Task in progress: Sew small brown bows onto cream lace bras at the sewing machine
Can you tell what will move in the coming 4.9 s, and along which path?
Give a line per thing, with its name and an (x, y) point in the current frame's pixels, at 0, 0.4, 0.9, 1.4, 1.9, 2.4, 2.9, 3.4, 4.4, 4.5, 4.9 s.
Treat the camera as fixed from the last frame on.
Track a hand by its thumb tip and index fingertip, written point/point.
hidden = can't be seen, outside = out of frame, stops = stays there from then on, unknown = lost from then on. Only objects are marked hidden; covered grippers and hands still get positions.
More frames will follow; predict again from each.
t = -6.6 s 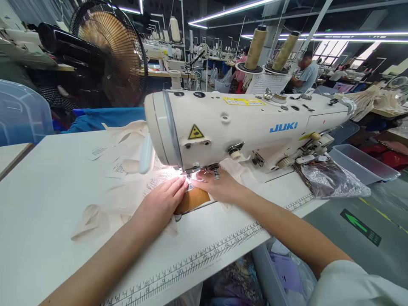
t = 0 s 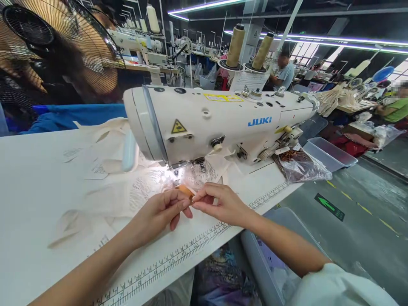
cream lace bra: (156, 183) (156, 183) (152, 176) (154, 176) (151, 179) (148, 180) (147, 182) stops
small brown bow: (191, 201) (187, 196) (175, 182) hidden hidden hidden hidden hidden hidden hidden hidden
left hand: (193, 200)/(188, 215) (187, 195)/(182, 209) (171, 190)/(176, 184) (171, 192)/(177, 180) stops
right hand: (194, 204)/(196, 206) (191, 197)/(193, 201) (179, 181)/(182, 186) (183, 172)/(179, 172) (183, 173)/(180, 175) (184, 170)/(186, 177) (183, 169)/(180, 172) stops

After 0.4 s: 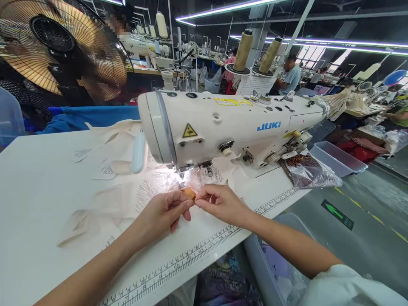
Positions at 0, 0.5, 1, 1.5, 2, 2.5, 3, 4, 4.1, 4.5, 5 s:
cream lace bra: (161, 183) (157, 177) (160, 177) (156, 180) (154, 181) (152, 183) stops
small brown bow: (194, 200) (181, 185) hidden hidden hidden hidden hidden hidden hidden hidden hidden
left hand: (194, 199)/(188, 213) (177, 193)/(182, 187) (177, 195)/(183, 183) (176, 195)/(184, 180) (176, 193)/(182, 180) (175, 193)/(182, 181) (176, 194)/(182, 181) (178, 194)/(183, 181) (178, 195)/(184, 181) (177, 195)/(183, 181) (172, 194)/(183, 180)
right hand: (197, 201)/(199, 205) (185, 183)/(188, 188) (189, 174)/(184, 174) (189, 176)/(186, 177) (190, 173)/(191, 179) (188, 172)/(185, 174) (188, 173)/(188, 177) stops

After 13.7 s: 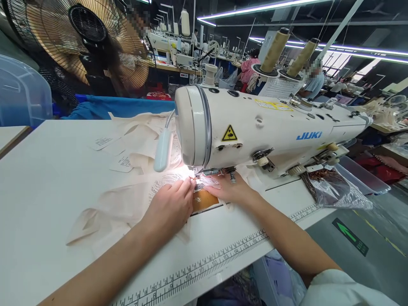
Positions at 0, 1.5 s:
left hand: (191, 196)/(195, 180) (190, 189)/(188, 189)
right hand: (206, 185)/(203, 175) (206, 176)/(205, 180)

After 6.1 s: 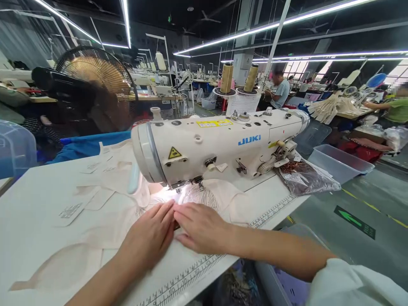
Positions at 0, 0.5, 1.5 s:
cream lace bra: (175, 201) (166, 190) (165, 193)
left hand: (174, 223)/(179, 210) (164, 209)/(177, 197) (166, 213)/(177, 199)
right hand: (180, 222)/(181, 212) (194, 193)/(187, 196) (197, 194)/(189, 198)

